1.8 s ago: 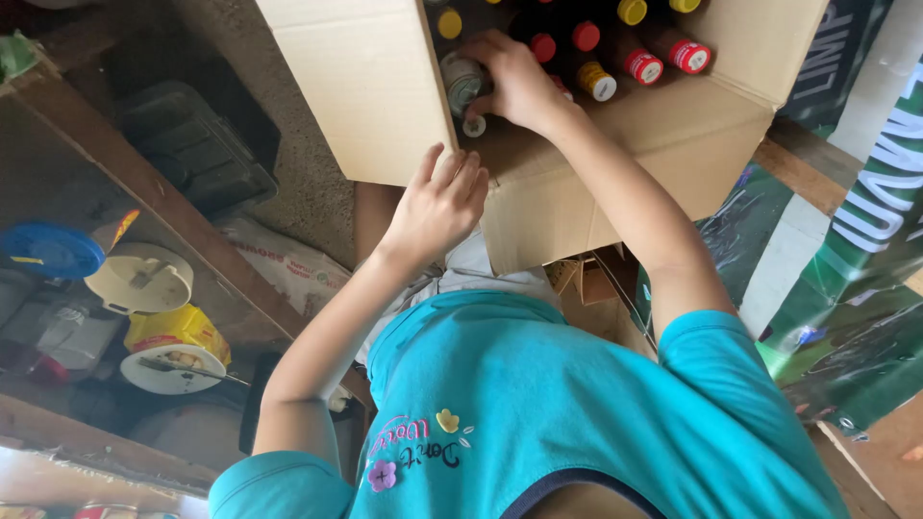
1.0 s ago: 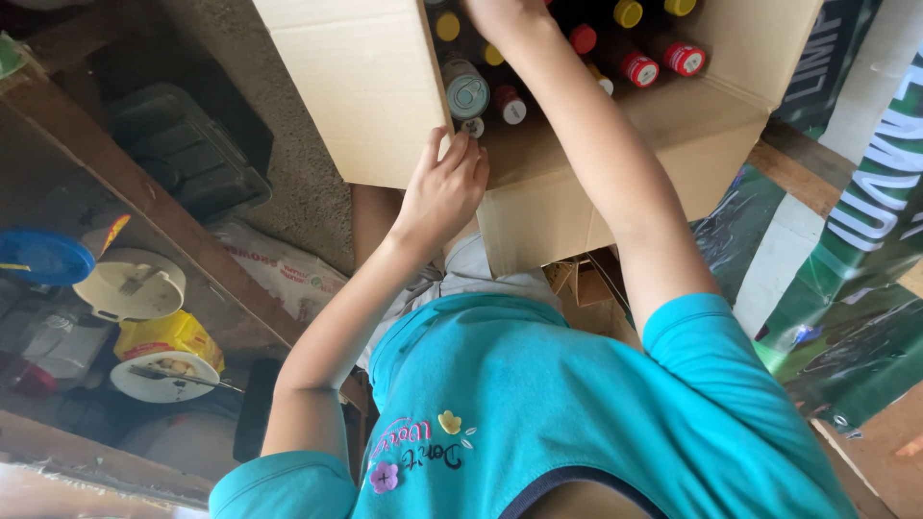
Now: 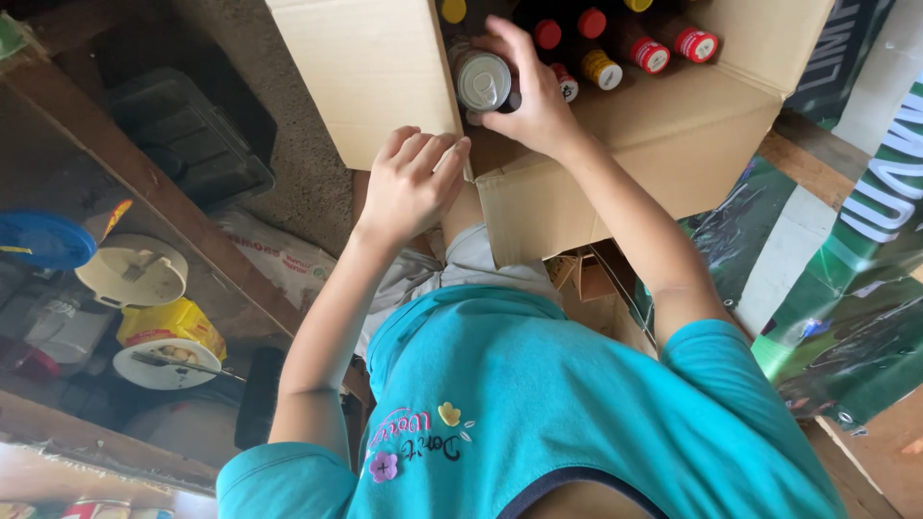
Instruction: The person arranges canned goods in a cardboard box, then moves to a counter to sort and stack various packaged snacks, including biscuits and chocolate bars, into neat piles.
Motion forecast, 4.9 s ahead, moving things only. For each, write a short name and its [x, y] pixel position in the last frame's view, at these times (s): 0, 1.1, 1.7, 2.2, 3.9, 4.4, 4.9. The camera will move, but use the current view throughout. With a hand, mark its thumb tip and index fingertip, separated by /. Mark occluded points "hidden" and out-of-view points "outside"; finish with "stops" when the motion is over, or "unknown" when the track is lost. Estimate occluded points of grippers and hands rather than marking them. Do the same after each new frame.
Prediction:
small pull-tab can: [483, 81] [476, 70] hidden hidden [539, 210] stops
large blue and green can: hidden hidden outside outside [490, 82] [503, 81] [519, 35]
large blue and green can: hidden hidden hidden outside [564, 132] [539, 91] [558, 51]
left hand: [455, 162]/[463, 141] [407, 172]/[404, 162] [73, 350]/[39, 359] outside [474, 110]/[491, 49] [496, 120]/[501, 63] [488, 83]/[515, 24]
right hand: [476, 122]/[489, 34] [487, 97]/[471, 11] [154, 175]/[88, 132] outside [548, 144]/[600, 106] [517, 103]/[551, 60] unknown

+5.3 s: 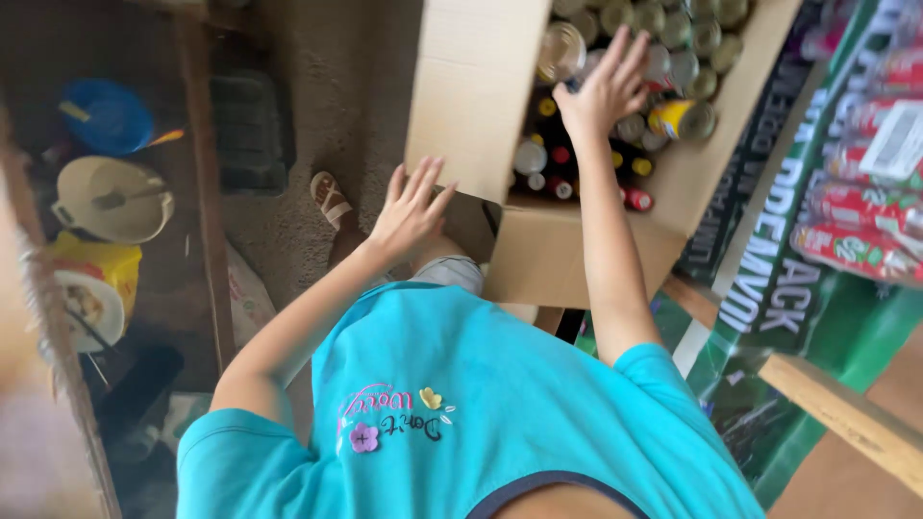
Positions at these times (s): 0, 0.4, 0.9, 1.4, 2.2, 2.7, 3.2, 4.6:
large blue and green can: outside outside outside outside [421, 312] [551, 183] hidden [635, 248]
large blue and green can: outside outside outside outside hidden hidden hidden [71, 347]
red, white and yellow can: outside outside outside outside [467, 310] [547, 289] [523, 235] [619, 184]
left hand: [439, 222]/[456, 180] [206, 223]/[178, 191] outside outside [430, 316]/[420, 271] [533, 188]/[547, 168] unknown
right hand: [555, 92]/[622, 33] [235, 116]/[214, 47] outside outside [463, 323]/[487, 293] [552, 297]/[576, 277] [519, 242]/[554, 229] [608, 179]/[599, 178]

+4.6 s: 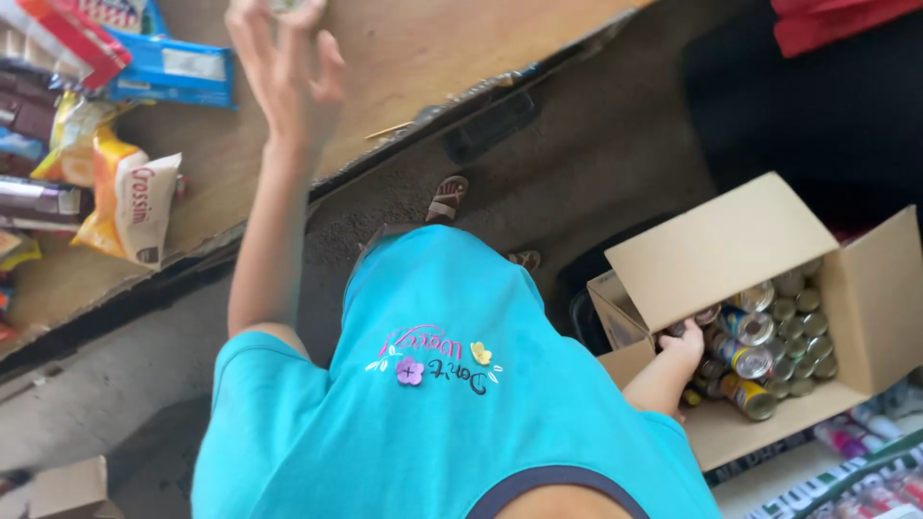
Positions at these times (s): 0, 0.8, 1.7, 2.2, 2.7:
large blue and green can: [293, 6] [203, 46] [678, 358] [722, 345] [726, 325]
red, white and yellow can: [692, 319] [667, 292] [668, 280] stops
left hand: [325, 47]/[316, 16] [240, 58]/[186, 28] [626, 361]/[672, 319] [590, 326]/[627, 301] [595, 330]/[627, 301]
right hand: [691, 306]/[683, 300] [646, 292]/[645, 287] [625, 344]/[701, 356] [688, 345]/[731, 336] [696, 321]/[740, 318]

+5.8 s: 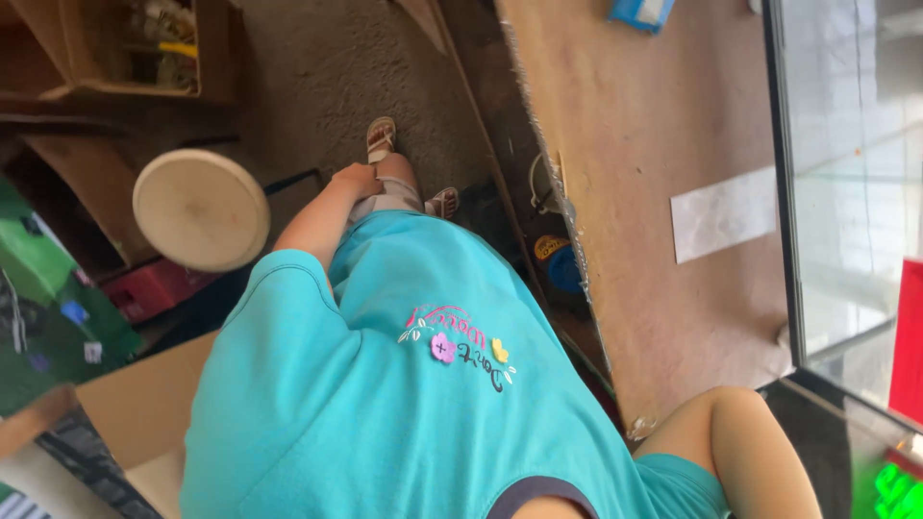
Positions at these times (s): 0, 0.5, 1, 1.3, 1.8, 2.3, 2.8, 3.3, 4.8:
left hand: [379, 186]/[373, 180] [363, 236]/[355, 230] [335, 236]/[329, 233] [338, 190]/[331, 191] [331, 50]/[322, 43] [340, 6]/outside outside [497, 30]/[495, 13] [459, 247]/[466, 235]

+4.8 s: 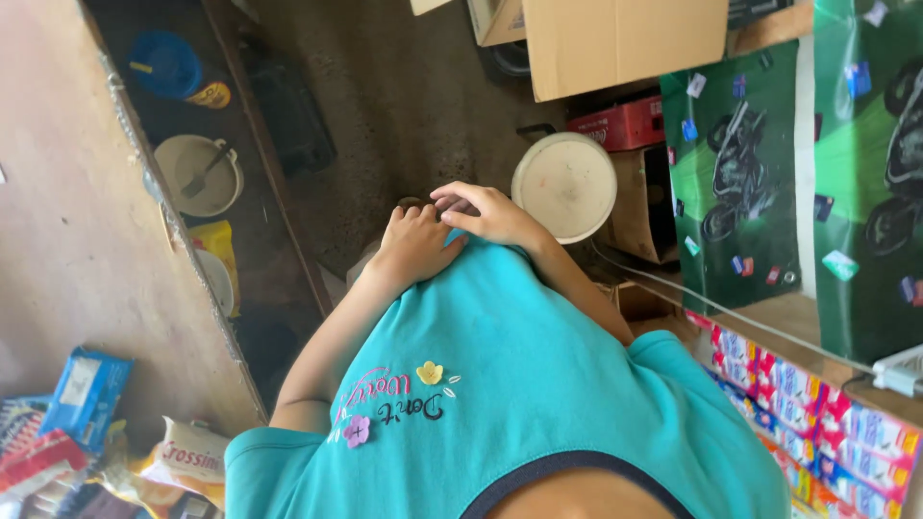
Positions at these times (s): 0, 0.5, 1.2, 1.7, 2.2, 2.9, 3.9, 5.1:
orange and white Crossini packet: [185, 461] [185, 461] [185, 461] [185, 461] [185, 461] [185, 461] [163, 514] [119, 467]
left hand: [460, 242]/[441, 228] [309, 199]/[250, 156] [197, 210]/[94, 212] [186, 224]/[107, 224] [179, 242]/[105, 248] [215, 198]/[130, 198] [194, 429]/[123, 462] [106, 505]/outside
right hand: [446, 219]/[435, 198] [416, 238]/[405, 214] [399, 251]/[388, 225] [425, 234]/[416, 208] [437, 207]/[430, 183] [487, 169]/[482, 176] [132, 459]/[121, 463] [188, 431]/[143, 444]

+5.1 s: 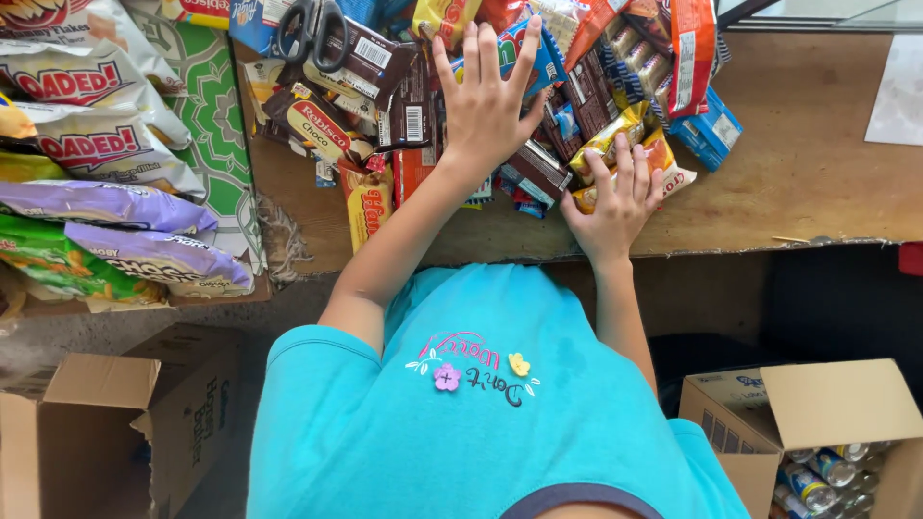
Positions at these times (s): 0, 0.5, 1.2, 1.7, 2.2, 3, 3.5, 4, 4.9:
blue Combi pack with cracker packet: [516, 61] [378, 75] [562, 101] [571, 99] [530, 110] [536, 144] [537, 154] stops
orange and white Crossini packet: [642, 174] [532, 138] [615, 151] [611, 149] [604, 147] [698, 195] [708, 192] stops
gold snack packet: [609, 141] [609, 141] hidden hidden hidden [664, 188] [693, 197] stops
left hand: [546, 88]/[533, 18] [418, 115]/[364, 39] [558, 117]/[598, 67] [556, 114]/[592, 64] [530, 130]/[554, 75] [555, 181]/[604, 137] [585, 211]/[619, 149] [606, 195]/[614, 153] [598, 204]/[619, 152]
right hand: [566, 190]/[588, 154] [469, 175]/[476, 132] [532, 168]/[566, 142] [538, 168]/[570, 141] [557, 173]/[580, 141] [671, 146]/[687, 135] unknown

